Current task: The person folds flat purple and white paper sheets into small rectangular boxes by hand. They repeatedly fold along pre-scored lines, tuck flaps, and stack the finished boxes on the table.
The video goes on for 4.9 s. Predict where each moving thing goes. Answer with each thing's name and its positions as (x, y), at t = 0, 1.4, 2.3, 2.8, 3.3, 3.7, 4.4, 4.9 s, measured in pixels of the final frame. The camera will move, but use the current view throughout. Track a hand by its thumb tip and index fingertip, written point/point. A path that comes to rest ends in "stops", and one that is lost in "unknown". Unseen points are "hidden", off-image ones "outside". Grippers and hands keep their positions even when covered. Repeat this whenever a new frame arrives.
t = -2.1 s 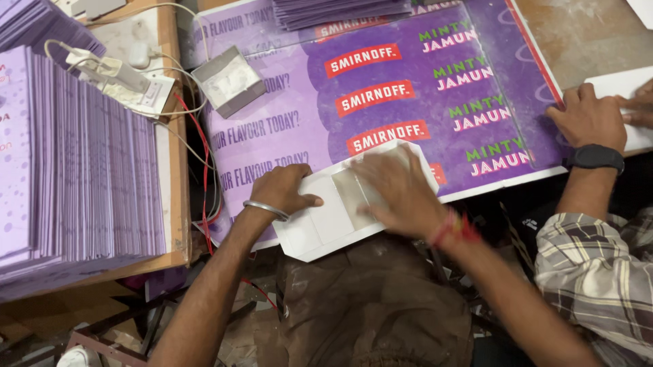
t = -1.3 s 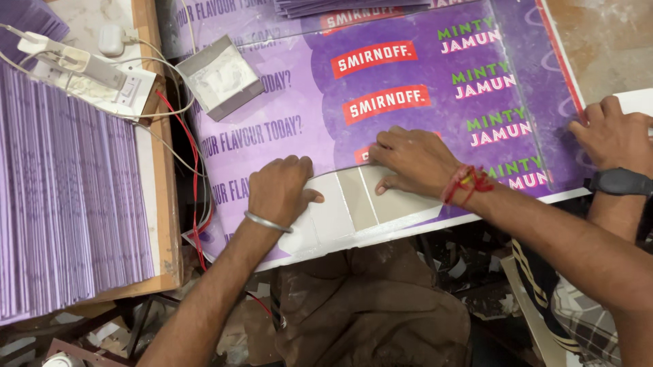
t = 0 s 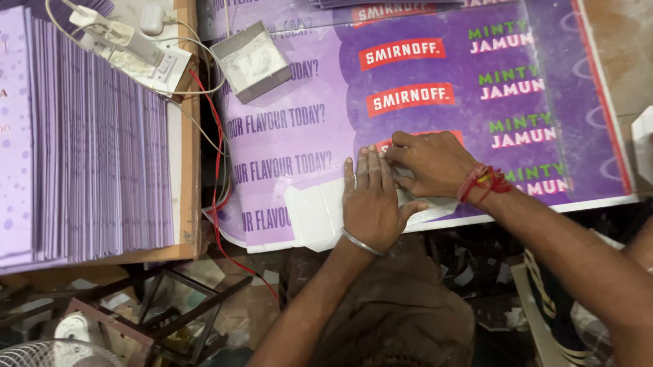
purple and white paper box sheet with grey board panels: (365, 207) (372, 196) (369, 195) (375, 198) (361, 205) (364, 209) (364, 215) (364, 207)
left hand: (416, 206)/(373, 158) (340, 224)/(341, 197) (357, 213)/(319, 179) (380, 221)/(332, 183) (337, 197)/(322, 163) (334, 179)/(305, 120) (333, 181)/(318, 110) (335, 173)/(297, 105)
right hand: (394, 183)/(395, 164) (440, 160)/(469, 111) (389, 196)/(386, 169) (392, 192)/(392, 176) (390, 191)/(390, 189) (378, 165)/(380, 137) (379, 169)/(380, 135) (381, 163)/(393, 128)

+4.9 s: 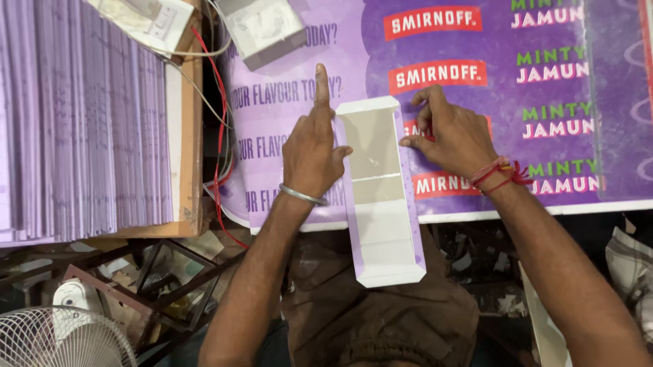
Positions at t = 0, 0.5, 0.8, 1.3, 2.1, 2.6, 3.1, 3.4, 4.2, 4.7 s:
purple and white paper box sheet with grey board panels: (380, 192) (378, 197) (378, 193) (385, 208) (380, 223) (388, 220) (381, 170) (400, 181) (399, 184) (402, 195)
left hand: (350, 152)/(317, 73) (340, 151)/(344, 68) (361, 167)/(297, 121) (362, 177)/(347, 154) (367, 170)/(356, 153) (347, 221)/(329, 203) (309, 185)/(325, 154) (412, 226)/(410, 159) (377, 110)/(358, 112) (375, 172)/(371, 131)
right hand: (401, 144)/(419, 106) (399, 145)/(415, 112) (403, 143)/(418, 131) (400, 156)/(409, 110) (388, 161)/(387, 147) (395, 154)/(403, 138) (455, 179)/(452, 155) (392, 296)/(383, 302) (402, 178)/(409, 133) (425, 158)/(424, 123)

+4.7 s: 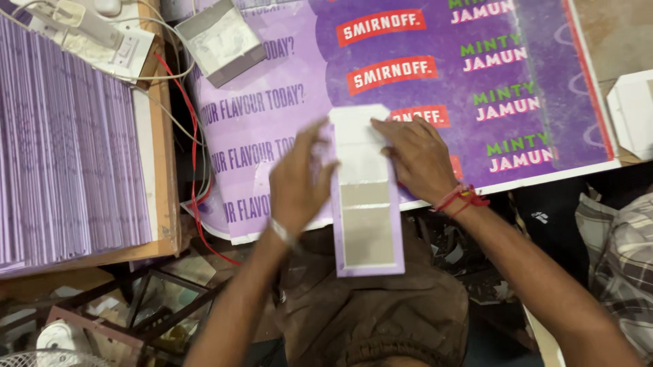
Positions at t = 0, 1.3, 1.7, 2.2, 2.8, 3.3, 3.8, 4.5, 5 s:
purple and white paper box sheet with grey board panels: (365, 190) (376, 184) (397, 206) (384, 188) (365, 211) (379, 215) (387, 217) (388, 229) (353, 148)
left hand: (337, 172)/(325, 133) (344, 150)/(304, 103) (346, 164)/(331, 140) (346, 161)/(328, 150) (354, 165)/(309, 121) (334, 152)/(325, 146) (336, 148)/(328, 144) (360, 162)/(348, 156) (299, 123)/(315, 136)
right hand: (383, 153)/(376, 121) (379, 145)/(387, 122) (384, 154)/(376, 127) (373, 147)/(374, 140) (373, 142)/(371, 139) (389, 134)/(363, 119) (377, 133)/(370, 110) (387, 124)/(378, 119) (408, 128)/(401, 136)

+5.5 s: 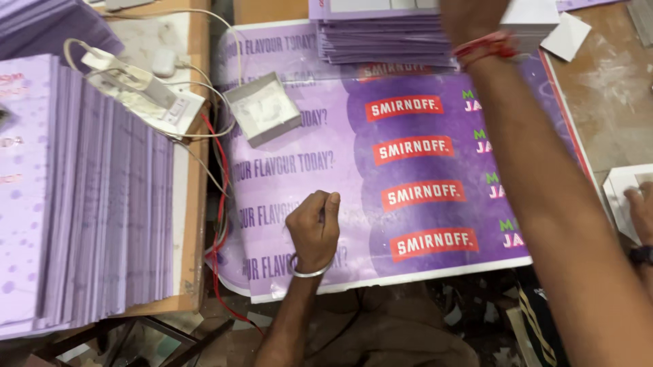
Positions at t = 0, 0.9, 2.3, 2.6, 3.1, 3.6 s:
purple and white paper box sheet with grey board panels: (423, 168) outside stops
left hand: (335, 192)/(330, 210) (347, 190)/(339, 209) (352, 197)/(344, 210) (358, 200)/(348, 212) (360, 203)/(350, 212) (372, 206)/(363, 214)
right hand: (442, 4)/(436, 4) (403, 204)/(398, 198) (394, 224)/(389, 214) (392, 222)/(388, 211) (390, 220)/(387, 212) (398, 225)/(391, 217)

